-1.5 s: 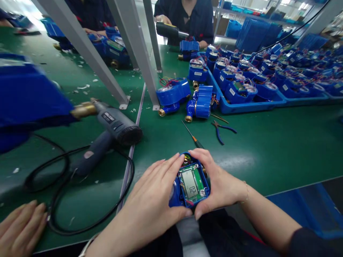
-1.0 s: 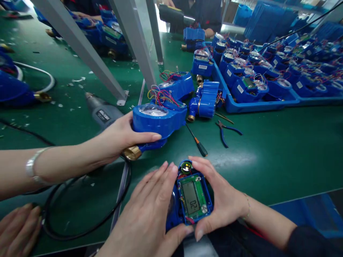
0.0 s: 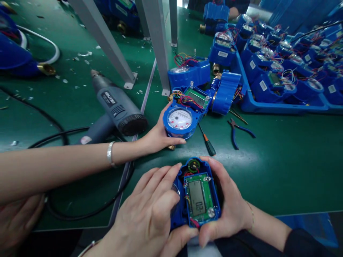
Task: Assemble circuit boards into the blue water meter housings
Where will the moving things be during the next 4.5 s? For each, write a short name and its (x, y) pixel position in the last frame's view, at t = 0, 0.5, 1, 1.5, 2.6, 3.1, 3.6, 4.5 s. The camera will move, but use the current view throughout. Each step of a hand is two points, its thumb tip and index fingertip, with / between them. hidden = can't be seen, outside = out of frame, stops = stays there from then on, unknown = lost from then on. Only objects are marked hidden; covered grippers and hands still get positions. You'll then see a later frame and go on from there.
blue water meter with LCD circuit board: (188, 198) (189, 201) (187, 204) (185, 208) (196, 203) (189, 196) (171, 186) (193, 184)
brass-colored tweezers: (238, 116) (238, 116) (238, 116) (238, 116) (238, 116) (238, 116) (238, 116) (242, 172)
left hand: (188, 223)/(181, 204) (176, 210)/(163, 176) (189, 191)/(193, 150) (178, 200)/(183, 162) (201, 214)/(198, 170) (189, 217)/(183, 168) (164, 190)/(141, 172) (173, 230)/(167, 152)
right hand: outside/(213, 163) (217, 189)/(212, 156) (198, 208)/(201, 160) (195, 218)/(192, 166) (196, 225)/(210, 161) (196, 196)/(207, 150) (227, 137)/(237, 125) (253, 183)/(239, 177)

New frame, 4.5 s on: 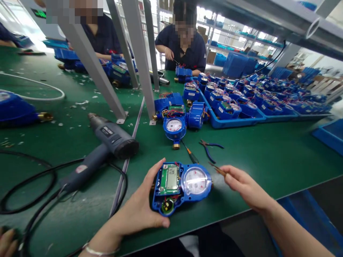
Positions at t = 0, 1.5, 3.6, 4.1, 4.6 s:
blue water meter with LCD circuit board: (181, 184) (188, 185) (181, 178) (180, 178) (182, 181)
brass-colored tweezers: (220, 171) (202, 211) hidden hidden hidden
left hand: (168, 226)/(159, 163) (200, 222)/(164, 172) (190, 210)/(157, 169) (189, 208)/(156, 170) (192, 218)/(157, 172)
right hand: (224, 171)/(217, 174) (206, 215)/(214, 238) unknown

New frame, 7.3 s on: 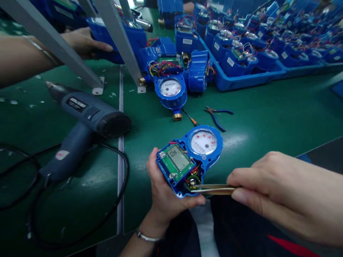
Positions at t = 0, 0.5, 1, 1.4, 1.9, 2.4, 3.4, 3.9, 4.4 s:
blue water meter with LCD circuit board: (189, 158) (184, 150) (177, 154) (174, 153) (176, 152) (175, 152) (178, 152) stops
brass-colored tweezers: (215, 189) (213, 159) (189, 150) (177, 151) (180, 153) (177, 153) (180, 152) (179, 151) (163, 171)
left hand: (202, 199)/(152, 149) (169, 165)/(147, 134) (173, 159)/(159, 132) (169, 158)/(148, 132) (171, 159)/(147, 139) (167, 157)/(144, 137) (184, 178)/(147, 145) (184, 182)/(153, 146) (191, 180)/(153, 148)
right hand: (232, 196)/(243, 207) (242, 165)/(216, 155) (200, 153)/(204, 157) (185, 156)/(197, 158) (189, 167)/(196, 161) (184, 158)/(201, 161) (190, 167)/(194, 159) (189, 149)/(199, 152) (169, 187)/(180, 181)

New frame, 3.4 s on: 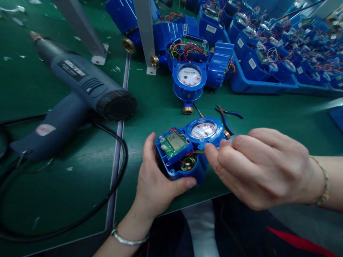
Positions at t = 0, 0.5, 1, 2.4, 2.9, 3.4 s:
blue water meter with LCD circuit board: (189, 148) (189, 149) (190, 147) (206, 165) (214, 174) (213, 174)
brass-colored tweezers: (201, 151) (203, 150) (182, 170) (217, 193) (257, 185) (204, 154)
left hand: (196, 180)/(152, 135) (197, 184)/(159, 137) (200, 182)/(159, 139) (218, 212)/(168, 151) (212, 215)/(182, 160) (211, 218)/(182, 163)
right hand: (213, 171)/(216, 161) (220, 152)/(224, 156) (196, 193)/(200, 186) (242, 197)/(225, 192) (295, 197)/(270, 177) (232, 150)/(213, 148)

